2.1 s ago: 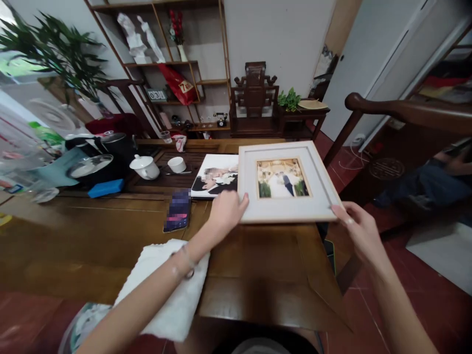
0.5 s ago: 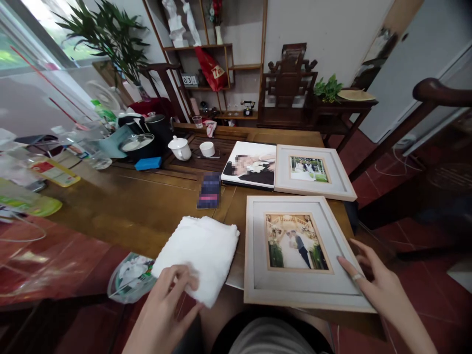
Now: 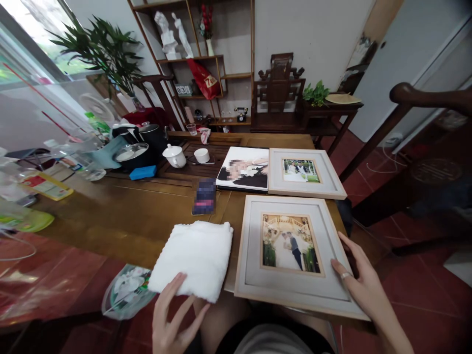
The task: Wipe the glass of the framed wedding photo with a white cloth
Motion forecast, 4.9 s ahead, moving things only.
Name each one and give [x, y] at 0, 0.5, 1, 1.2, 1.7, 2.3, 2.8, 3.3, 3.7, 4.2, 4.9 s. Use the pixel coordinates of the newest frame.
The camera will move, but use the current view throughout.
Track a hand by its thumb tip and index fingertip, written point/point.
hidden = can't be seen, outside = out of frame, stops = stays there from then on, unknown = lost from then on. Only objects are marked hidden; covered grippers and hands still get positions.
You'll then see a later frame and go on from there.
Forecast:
white cloth: [194, 259] [194, 255] [220, 242] [229, 244] [250, 215] [249, 213] [249, 226] [250, 224] [249, 239] [253, 206] [244, 217]
left hand: [198, 298]/[198, 295] [207, 284]/[195, 296] [211, 262]/[216, 258] [236, 260]/[237, 248] [245, 233]/[260, 224] [259, 229]/[265, 218] [259, 252]/[261, 243] [259, 242]/[264, 233] [262, 268]/[265, 258] [267, 225]/[270, 212] [256, 235]/[257, 227]
right hand: [334, 255]/[338, 232] [326, 246]/[319, 228] [324, 246]/[315, 230] [326, 248]/[315, 231] [326, 248]/[315, 232] [324, 245]/[314, 228] [322, 241]/[315, 226] [321, 244]/[315, 226] [320, 244]/[314, 227] [321, 244]/[311, 229] [319, 244]/[310, 229]

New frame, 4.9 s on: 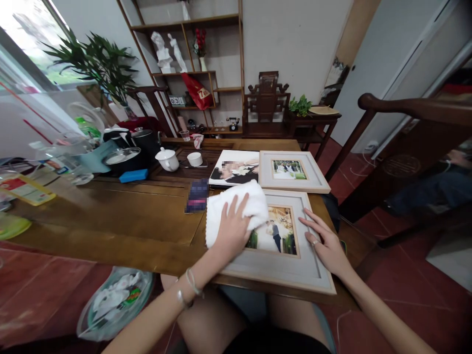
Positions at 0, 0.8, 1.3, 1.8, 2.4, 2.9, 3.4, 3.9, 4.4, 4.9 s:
white cloth: [236, 211] [240, 200] [241, 259] [261, 211] [246, 211] [260, 266] [275, 204] [273, 219] [273, 225] [238, 218]
left hand: [248, 228]/[249, 221] [255, 214]/[258, 203] [254, 289]/[258, 280] [274, 234]/[273, 228] [262, 227]/[262, 220] [275, 301]/[280, 281] [286, 220]/[288, 214] [287, 240]/[288, 231] [285, 251]/[287, 245] [250, 231]/[253, 230]

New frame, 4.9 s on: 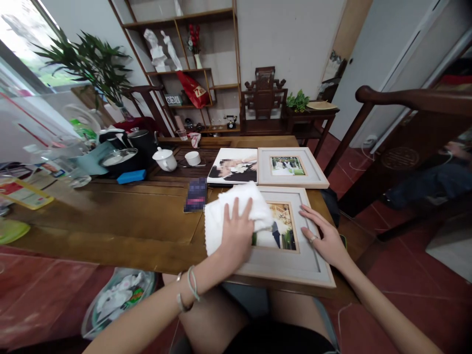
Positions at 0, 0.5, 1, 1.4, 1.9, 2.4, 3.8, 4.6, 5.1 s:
white cloth: [237, 215] [230, 251] [235, 206] [237, 225] [237, 215] [235, 220] [243, 248] [253, 260] [262, 198]
left hand: [248, 228]/[252, 227] [236, 280]/[243, 275] [246, 226]/[247, 221] [239, 250]/[242, 245] [248, 240]/[248, 233] [244, 244]/[247, 235] [258, 281]/[264, 268] [268, 296]/[278, 281] [274, 215]/[275, 208]

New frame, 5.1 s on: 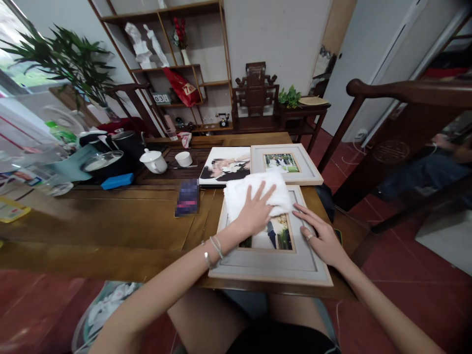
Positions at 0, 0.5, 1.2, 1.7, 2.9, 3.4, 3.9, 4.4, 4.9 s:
white cloth: [256, 198] [254, 227] [272, 255] [242, 208] [232, 262] [238, 203] [244, 238] [247, 226] [239, 202]
left hand: [269, 215]/[270, 207] [270, 242]/[277, 231] [291, 289]/[291, 277] [261, 226]/[263, 216] [241, 297]/[250, 284] [250, 219]/[257, 210] [258, 261]/[264, 251] [260, 252]/[265, 239] [251, 221]/[256, 210]

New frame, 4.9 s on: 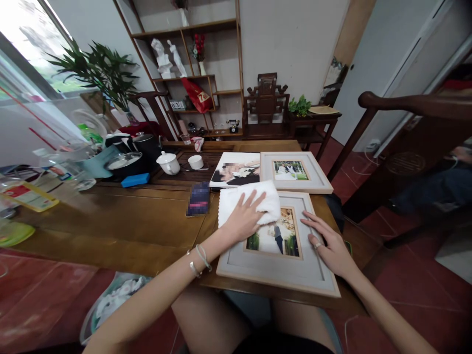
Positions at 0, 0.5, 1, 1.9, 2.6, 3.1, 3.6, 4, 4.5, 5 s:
white cloth: [249, 206] [251, 259] [267, 208] [283, 261] [281, 202] [279, 253] [249, 211] [267, 265] [245, 219] [237, 217]
left hand: [260, 225]/[265, 215] [266, 293]/[271, 280] [288, 231]/[284, 222] [310, 292]/[305, 285] [297, 219]/[300, 214] [307, 290]/[300, 280] [266, 231]/[266, 225] [283, 293]/[283, 290] [258, 241]/[259, 239] [250, 233]/[252, 232]

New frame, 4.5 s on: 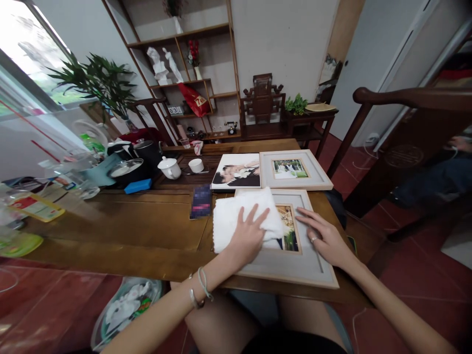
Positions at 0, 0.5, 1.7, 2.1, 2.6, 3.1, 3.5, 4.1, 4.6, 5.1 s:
white cloth: [248, 219] [240, 218] [261, 255] [245, 203] [250, 247] [246, 217] [248, 224] [257, 254] [245, 208] [242, 205]
left hand: [262, 240]/[262, 238] [253, 232]/[255, 232] [274, 296]/[279, 284] [261, 221]/[260, 213] [266, 280]/[266, 267] [263, 239]/[265, 230] [265, 248]/[264, 240] [274, 285]/[274, 274] [261, 227]/[263, 219] [258, 224]/[262, 214]
right hand: [309, 232]/[294, 219] [308, 231]/[294, 216] [308, 231]/[294, 216] [308, 230]/[294, 216] [308, 231]/[294, 215] [308, 230]/[293, 215] [301, 226]/[289, 212] [305, 227]/[291, 213] [305, 229]/[291, 213] [308, 230]/[292, 215]

